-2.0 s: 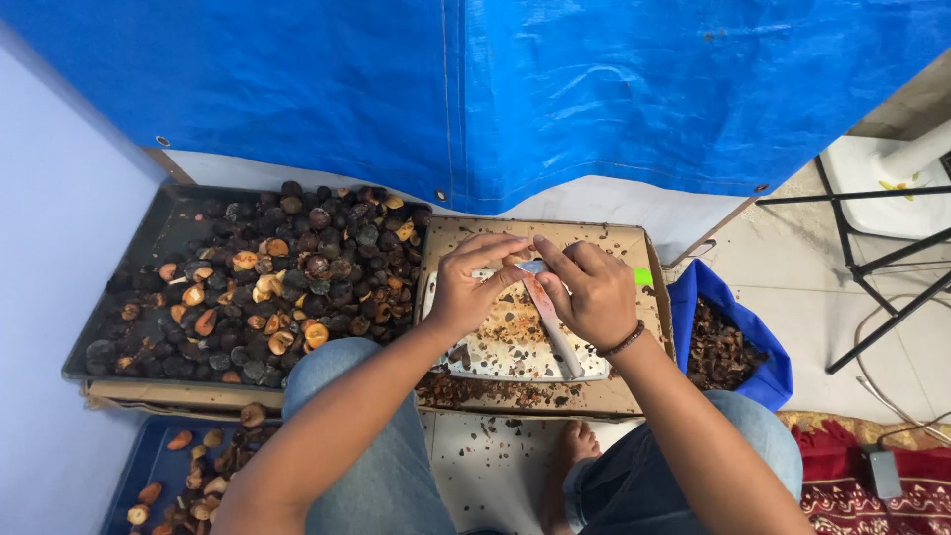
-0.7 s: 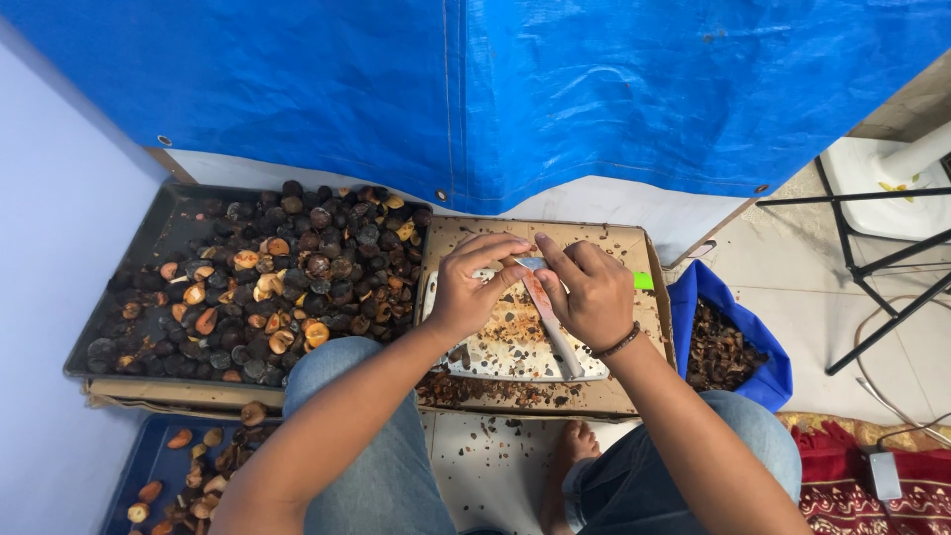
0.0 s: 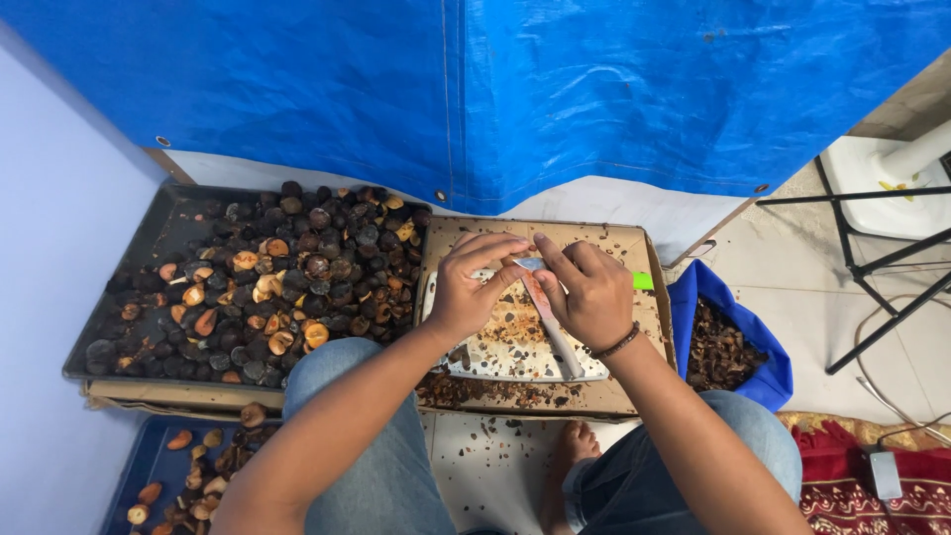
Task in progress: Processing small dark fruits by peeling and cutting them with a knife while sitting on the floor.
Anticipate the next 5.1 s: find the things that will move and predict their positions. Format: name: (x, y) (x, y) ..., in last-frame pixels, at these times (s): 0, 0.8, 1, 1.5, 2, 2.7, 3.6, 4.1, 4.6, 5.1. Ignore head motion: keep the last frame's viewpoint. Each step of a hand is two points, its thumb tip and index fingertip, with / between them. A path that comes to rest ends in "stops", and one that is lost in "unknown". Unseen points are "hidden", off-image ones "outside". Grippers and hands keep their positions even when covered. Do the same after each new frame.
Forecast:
peeled tan fruit: (514, 260) (512, 260) (512, 259) (513, 263) (511, 262) (510, 260) (521, 264) (524, 272) (530, 272) (534, 270)
left hand: (531, 268)/(530, 244) (534, 270)/(530, 241) (532, 268)/(530, 242) (532, 271)/(531, 247) (531, 271)/(530, 245) (530, 270)/(527, 245) (545, 284)/(529, 247) (546, 289)/(530, 252) (546, 292)/(536, 261) (547, 292)/(543, 261)
right hand: (539, 270)/(536, 241) (537, 269)/(540, 243) (539, 269)/(541, 242) (539, 270)/(540, 242) (537, 269)/(541, 242) (537, 268)/(540, 240) (538, 263)/(535, 248) (547, 266)/(542, 267) (554, 269)/(551, 272) (573, 249)/(572, 247)

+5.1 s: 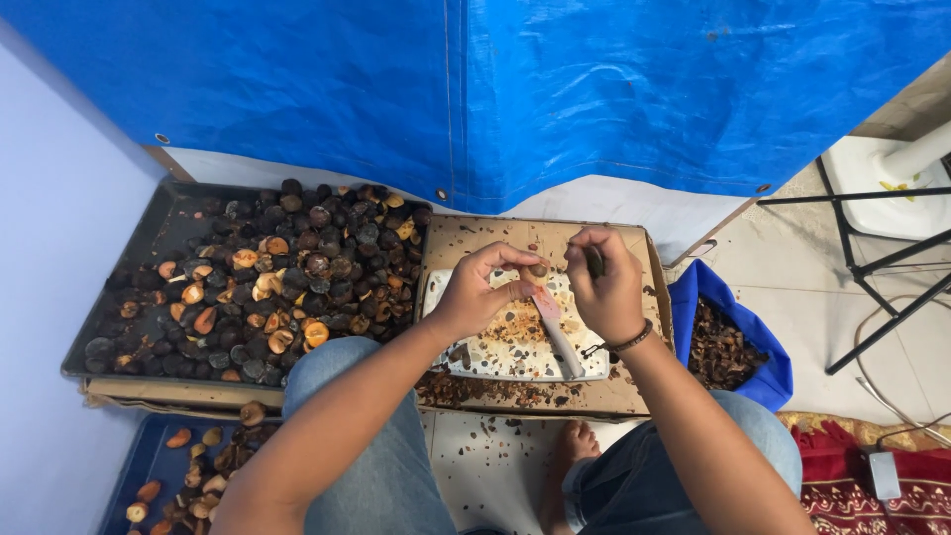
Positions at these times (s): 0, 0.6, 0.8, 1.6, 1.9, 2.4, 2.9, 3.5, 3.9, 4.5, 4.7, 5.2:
small green-handled knife: (594, 262) (574, 282) (569, 279) (582, 272) stops
peeled tan fruit: (535, 270) (522, 270) (525, 272) (524, 262) (521, 263) (519, 260) (517, 262) (519, 260) (527, 265) (523, 264) (518, 263) (515, 258)
left hand: (548, 292)/(543, 261) (541, 289)/(530, 258) (542, 291)/(530, 258) (538, 280)/(531, 248) (537, 281)/(533, 250) (536, 281)/(528, 250) (539, 275)/(528, 252) (537, 273)/(530, 250) (543, 282)/(537, 241) (543, 284)/(532, 246) stops
right hand: (574, 249)/(572, 247) (543, 270)/(538, 266) (546, 264)/(542, 264) (553, 278)/(546, 268) (544, 276)/(546, 260) (542, 275)/(545, 255) (543, 271)/(544, 250) (544, 268)/(544, 246) (554, 260)/(545, 235) (557, 262)/(546, 220) (558, 271)/(554, 251) (541, 274)/(548, 261)

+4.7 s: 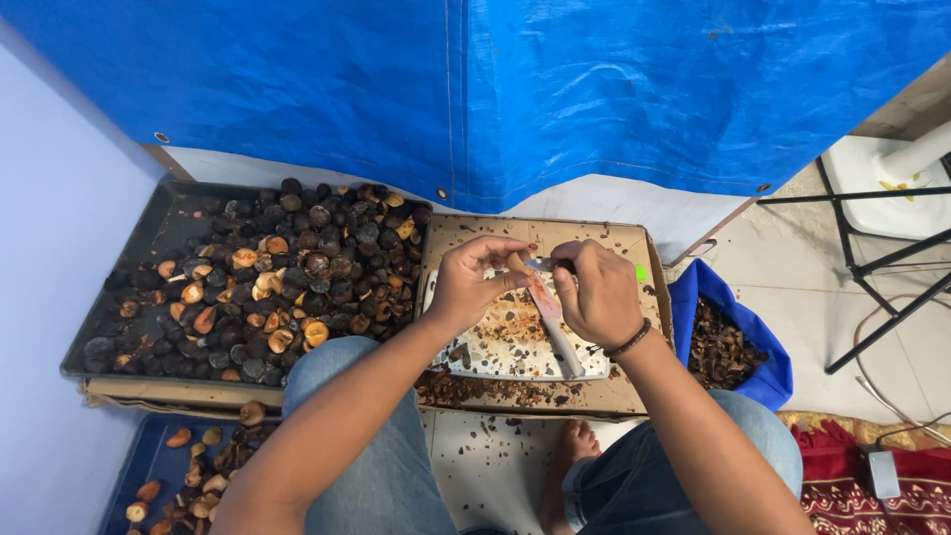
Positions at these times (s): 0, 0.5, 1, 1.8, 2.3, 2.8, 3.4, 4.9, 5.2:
right hand: (558, 271)/(554, 251) (541, 274)/(548, 261) stops

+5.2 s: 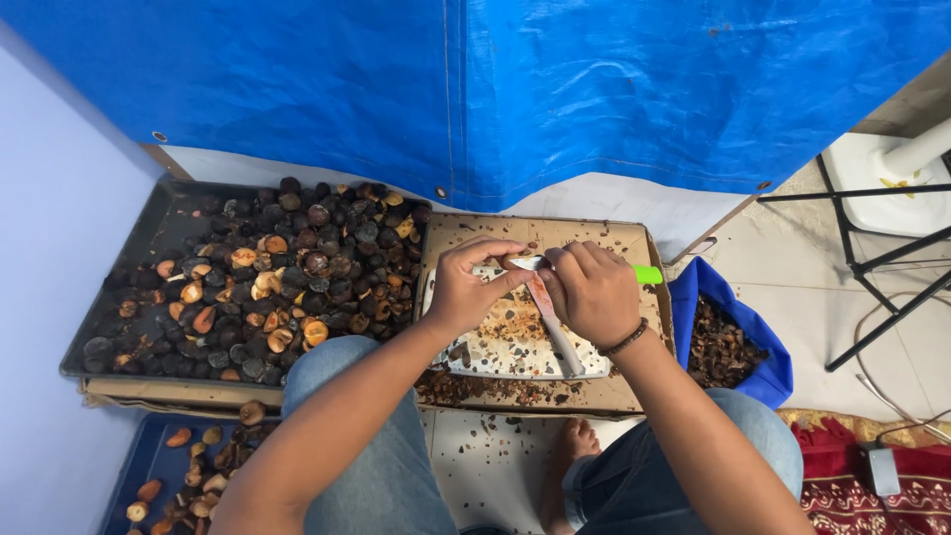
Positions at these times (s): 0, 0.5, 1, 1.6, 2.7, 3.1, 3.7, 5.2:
right hand: (542, 268)/(553, 259) (543, 265)/(554, 258) (547, 259)/(559, 254) (564, 249)/(551, 216) (544, 265)/(552, 256) (543, 265)/(553, 255) (551, 257)/(556, 249) (540, 265)/(549, 255)

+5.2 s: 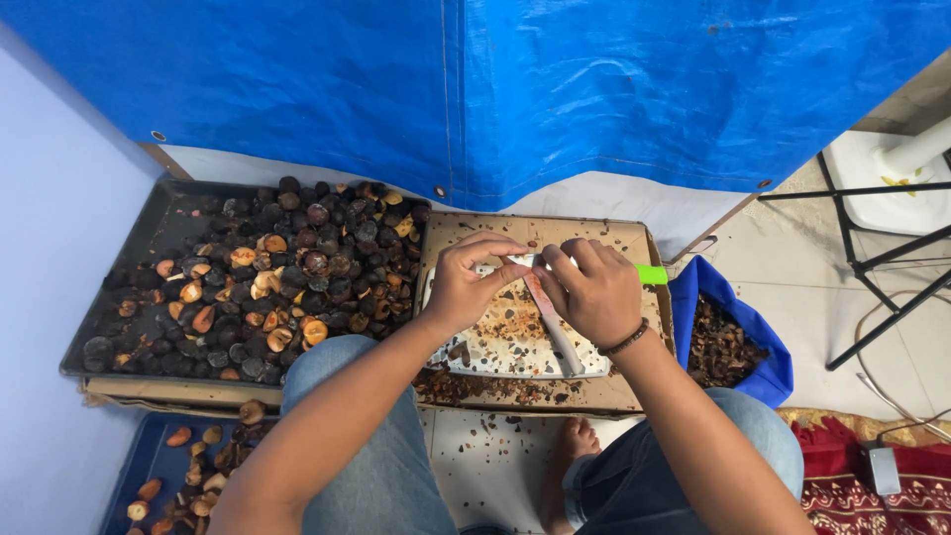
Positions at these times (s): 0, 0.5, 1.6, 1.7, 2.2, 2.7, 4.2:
small green-handled knife: (588, 267) (593, 263) (560, 275) (557, 281) (495, 325) (460, 327) (503, 287)
large stained steel knife: (551, 320) (551, 320) (551, 320) (551, 320) (551, 320) (551, 320) (538, 288)
peeled tan fruit: (511, 262) (521, 264) (354, 185) (303, 196) hidden hidden hidden
left hand: (531, 266)/(524, 250) (538, 278)/(535, 239) (358, 199)/(345, 174) (309, 205)/(289, 176) (216, 477)/(213, 485) (193, 513)/(194, 531) (387, 224)/(386, 229)
right hand: (539, 264)/(547, 254) (546, 256)/(556, 246) (557, 266)/(529, 236) (552, 272)/(524, 236) (509, 325)/(508, 305) (496, 339)/(491, 308) (553, 316)/(549, 296)

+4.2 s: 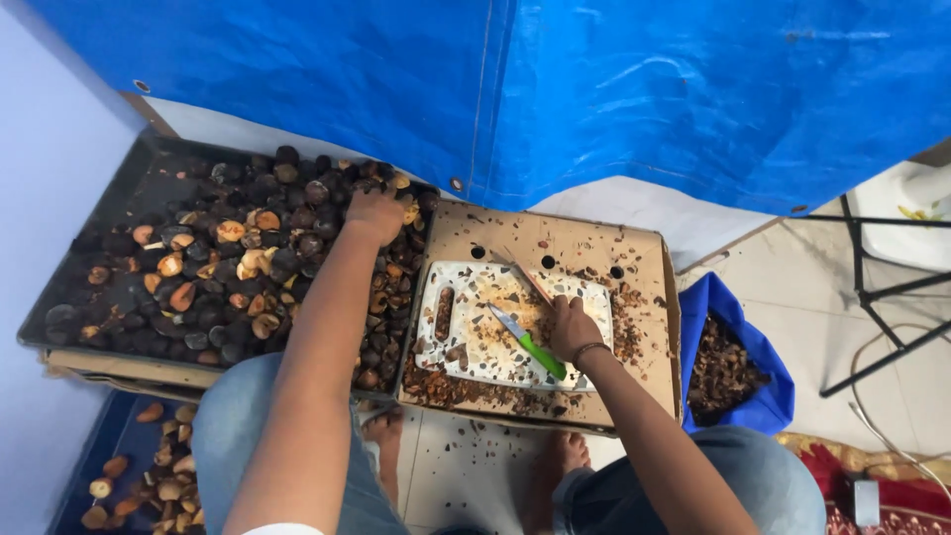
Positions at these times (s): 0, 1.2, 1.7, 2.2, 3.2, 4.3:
large stained steel knife: (550, 302) (542, 310) (549, 307) (540, 319) (538, 327) (529, 326)
dark unpeeled fruit: hidden (453, 225) (511, 306) (515, 319) (511, 306) (508, 304)
left hand: (393, 218)/(391, 223) (453, 244)/(462, 220) (511, 319)/(522, 301) (518, 334)/(524, 311) (515, 315)/(507, 292) (510, 313)/(507, 295)
right hand: (559, 330)/(557, 308) (540, 336)/(544, 321) (543, 331)/(543, 331) (537, 333)/(538, 336) (531, 339)/(533, 320) (528, 344)/(525, 302)

